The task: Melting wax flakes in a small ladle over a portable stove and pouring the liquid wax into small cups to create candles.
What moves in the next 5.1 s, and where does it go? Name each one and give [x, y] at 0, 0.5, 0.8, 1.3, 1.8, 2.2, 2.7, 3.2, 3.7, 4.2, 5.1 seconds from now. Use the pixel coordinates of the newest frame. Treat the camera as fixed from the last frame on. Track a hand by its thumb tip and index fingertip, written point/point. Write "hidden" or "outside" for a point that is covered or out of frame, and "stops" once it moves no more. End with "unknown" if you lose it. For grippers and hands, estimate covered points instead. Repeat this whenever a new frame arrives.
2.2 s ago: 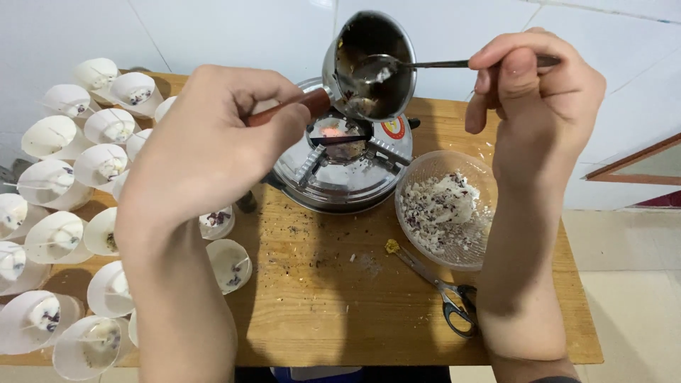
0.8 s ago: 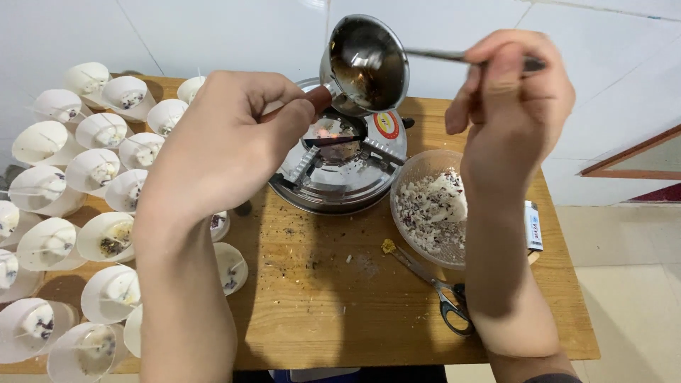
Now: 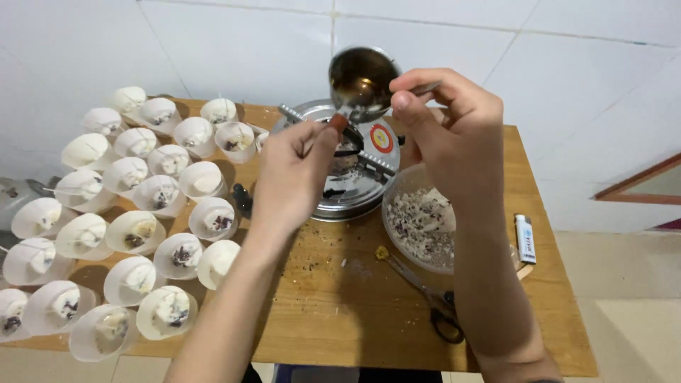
small steel ladle with wooden handle: [360, 87] [334, 119] [335, 123] [319, 118] [323, 119] [325, 119] [327, 118] [317, 113] [323, 115] [321, 115] [315, 113]
metal spoon: [396, 98] [364, 107] [364, 103] [368, 109] [370, 90] [366, 99] [361, 108] [368, 92] [354, 100] [361, 108] [352, 102]
left hand: [335, 132]/[322, 168] [311, 186]/[328, 179] [319, 188]/[328, 178] [317, 190]/[318, 171] [314, 190]/[321, 173] [316, 188]/[321, 172] [316, 190]/[322, 176] [308, 189]/[318, 172] [310, 189]/[317, 175] [316, 188]/[316, 172] [309, 187]/[313, 167]
right hand: [396, 93]/[395, 92] [368, 100]/[365, 104] [380, 87]/[374, 100] [393, 85]/[381, 99] [406, 75]/[392, 83] [396, 86]/[381, 95] [389, 91]/[373, 106] [400, 82]/[384, 91] [379, 88]/[370, 106] [390, 89]/[375, 101] [391, 94]/[382, 96]

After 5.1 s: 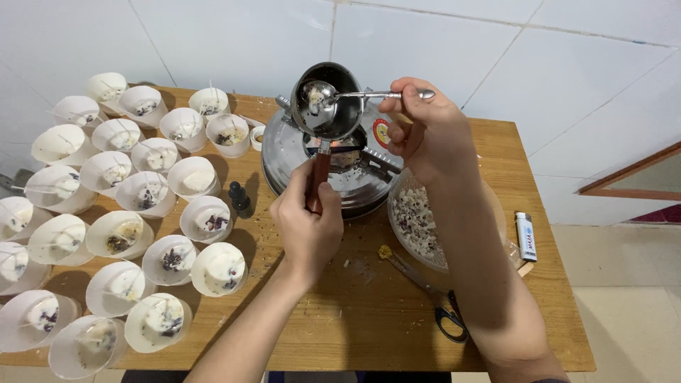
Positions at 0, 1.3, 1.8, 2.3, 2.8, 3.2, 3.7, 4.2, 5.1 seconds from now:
metal spoon: [365, 95] [350, 110] [359, 93] [368, 89] [352, 114] [356, 100] [357, 96] [358, 94] [368, 94]
right hand: [409, 87]/[397, 89] [389, 102]/[378, 104] [405, 89]/[394, 88] [412, 88]/[400, 85] [392, 102]/[379, 105] [398, 96]/[388, 96] [397, 99]/[389, 96] [400, 97]/[393, 94] [404, 87]/[396, 95]

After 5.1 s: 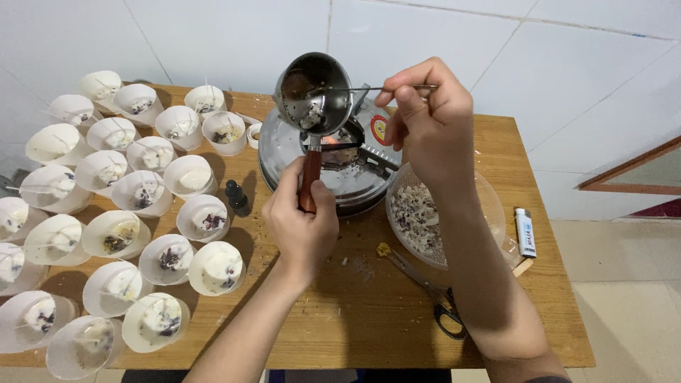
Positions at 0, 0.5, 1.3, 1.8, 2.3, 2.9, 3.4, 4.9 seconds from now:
metal spoon: [364, 89] [344, 111] [361, 96] [371, 97] [367, 101] [365, 99] [364, 98] [366, 104]
right hand: [401, 82]/[392, 90] [383, 103]/[375, 105] [393, 91]/[378, 89] [402, 85]/[385, 93] [395, 86]/[379, 99] [394, 87]/[375, 99] [394, 89]/[377, 98] [396, 88]/[376, 105]

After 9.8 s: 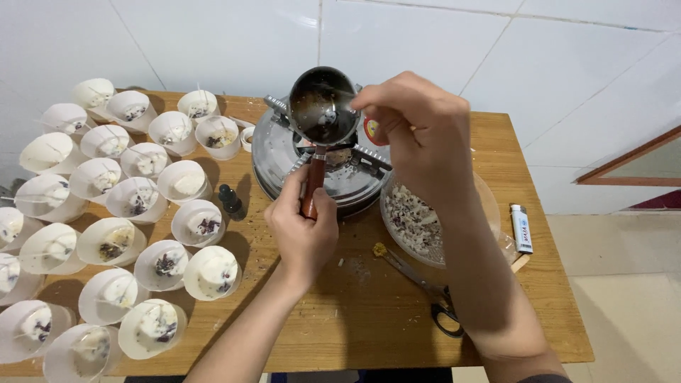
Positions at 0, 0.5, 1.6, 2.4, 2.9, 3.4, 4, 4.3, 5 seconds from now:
metal spoon: [349, 107] [363, 108] [344, 113] [342, 114] [364, 103] [349, 105] [375, 79] [365, 92] [358, 109]
right hand: [379, 98]/[353, 110] [388, 96]/[372, 115] [366, 99]/[348, 111] [361, 103]/[348, 112] [383, 87]/[375, 105] [387, 91]/[372, 94] [414, 74]/[398, 76] [392, 84]/[376, 90] [377, 91]/[368, 110]

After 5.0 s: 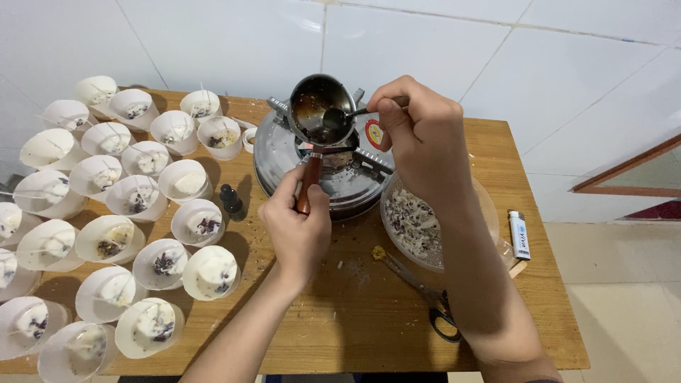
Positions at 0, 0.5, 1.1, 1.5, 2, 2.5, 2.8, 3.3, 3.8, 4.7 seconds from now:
small steel ladle with wooden handle: [321, 114] [323, 113] [323, 113] [317, 110] [317, 111] [333, 114] [383, 119] [349, 85] [344, 97] [342, 88]
metal spoon: [363, 112] [362, 113] [372, 88] [364, 113] [370, 84] [395, 79] [426, 71] [422, 75] [397, 84] [432, 55]
left hand: [312, 189]/[321, 172] [313, 191]/[323, 172] [312, 190]/[321, 174] [311, 189]/[316, 167] [308, 189]/[318, 169] [307, 173]/[322, 190] [317, 136]/[291, 167] [307, 111]/[257, 136] [299, 128]/[312, 122] [295, 110]/[245, 138]
right hand: [382, 94]/[372, 113] [392, 94]/[379, 102] [407, 81]/[388, 94] [393, 95]/[382, 106] [408, 80]/[393, 81] [438, 77]/[414, 88] [469, 71]/[438, 76] [466, 68]/[449, 71] [429, 80]/[410, 87] [494, 47]/[482, 52]

